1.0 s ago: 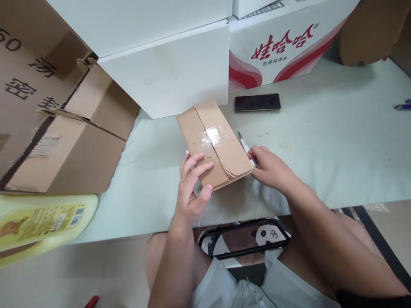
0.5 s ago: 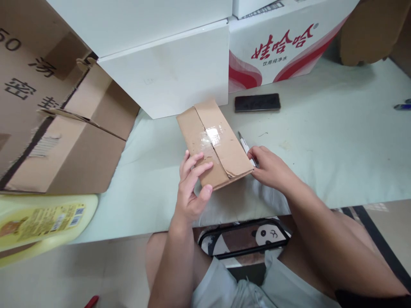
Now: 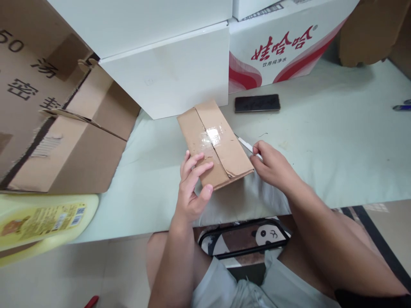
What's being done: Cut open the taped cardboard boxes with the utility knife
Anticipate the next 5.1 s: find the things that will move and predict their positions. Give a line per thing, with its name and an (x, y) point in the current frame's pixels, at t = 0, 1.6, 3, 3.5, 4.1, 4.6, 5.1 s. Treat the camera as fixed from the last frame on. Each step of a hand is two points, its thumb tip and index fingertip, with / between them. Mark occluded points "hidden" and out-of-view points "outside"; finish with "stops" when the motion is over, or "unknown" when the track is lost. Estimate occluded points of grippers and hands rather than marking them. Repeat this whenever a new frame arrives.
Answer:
small taped cardboard box: (215, 145) (237, 153) stops
white utility knife: (250, 149) (305, 153) (303, 157) (303, 155) (302, 156) stops
left hand: (210, 184)/(213, 166) (236, 203)/(235, 178) stops
right hand: (253, 157)/(255, 156) (328, 132)/(314, 152) (321, 139)/(307, 156) (325, 139)/(308, 154) (326, 139)/(309, 154) (321, 140)/(306, 155) (320, 142)/(308, 156)

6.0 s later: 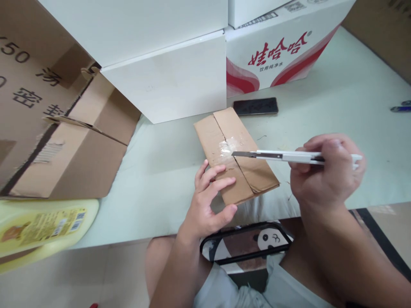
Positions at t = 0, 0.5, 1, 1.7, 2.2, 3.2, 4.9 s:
small taped cardboard box: (236, 156) (234, 155) (224, 154) (233, 156) (229, 154) (229, 153) (225, 147)
white utility knife: (296, 157) (309, 139) (308, 134) (280, 161) (263, 167) (291, 135) hidden
left hand: (236, 205)/(234, 182) (232, 202)/(231, 179) (224, 199)/(209, 169) (237, 205)/(236, 177) (242, 204)/(239, 178) (230, 196)/(213, 166) (172, 176)/(165, 160)
right hand: (322, 141)/(307, 151) (318, 141)/(315, 142) (309, 140)/(312, 135) (266, 163)/(269, 159) (252, 167)/(248, 165) (280, 146)/(278, 134) (261, 159)/(256, 130)

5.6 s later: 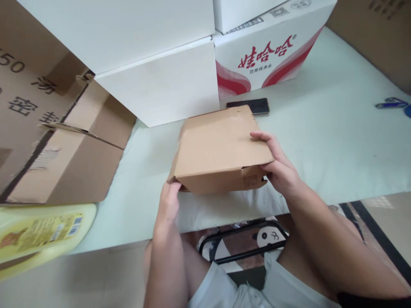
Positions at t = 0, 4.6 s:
small taped cardboard box: (220, 150) (296, 47)
left hand: (178, 179)/(185, 174) (141, 180)/(143, 182)
right hand: (259, 168)/(249, 138) outside

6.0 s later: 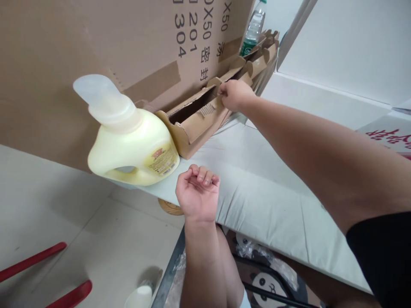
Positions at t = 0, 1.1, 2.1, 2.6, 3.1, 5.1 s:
taped cardboard box with torn flap: (196, 120) (315, 167) (410, 207) outside outside outside
left hand: (195, 168)/(193, 177) (263, 167)/(265, 166) (316, 178)/(310, 187) (318, 177)/(314, 167) (354, 206)/(328, 185) (288, 189)/(283, 189)
right hand: (221, 97)/(216, 99) (335, 201)/(326, 179) outside/(405, 222) outside outside (400, 230)/(389, 216)

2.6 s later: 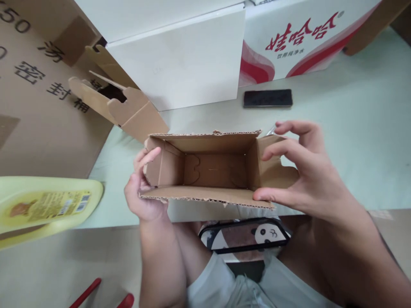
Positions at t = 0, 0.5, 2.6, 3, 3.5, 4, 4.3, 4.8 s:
white utility knife: (270, 132) (270, 132) (270, 132) (270, 132) (267, 143) (276, 157) (239, 174) (234, 175)
taped cardboard box with torn flap: (212, 169) (214, 174) (221, 154) (219, 160) (218, 160) (224, 162) (218, 163) (216, 165)
left hand: (128, 175)/(161, 152) (151, 194)/(183, 162) (200, 167)/(199, 169) (200, 177)/(205, 159) (199, 176)/(204, 159) (215, 183)/(217, 160) stops
right hand: (249, 193)/(256, 160) (280, 185)/(256, 134) (250, 177)/(234, 169) (267, 157)/(248, 148) (256, 157)/(248, 154) (273, 181)/(274, 179) (247, 189)/(242, 197) (242, 186)/(237, 196)

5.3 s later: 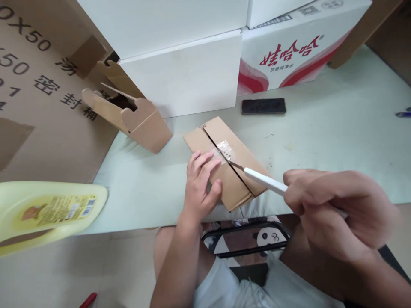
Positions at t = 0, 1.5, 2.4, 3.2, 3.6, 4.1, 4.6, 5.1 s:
white utility knife: (276, 186) hidden (243, 164) (285, 142) (274, 145) (277, 149) stops
taped cardboard box with torn flap: (227, 163) (226, 162) (225, 162) (229, 163) (228, 162) (208, 161) (202, 153) (204, 147)
left hand: (220, 180)/(221, 162) (219, 180)/(220, 162) (220, 180)/(220, 162) (219, 179)/(220, 162) (217, 179)/(217, 162) (194, 172)/(196, 162) (188, 168)/(184, 159) (188, 167)/(189, 163)

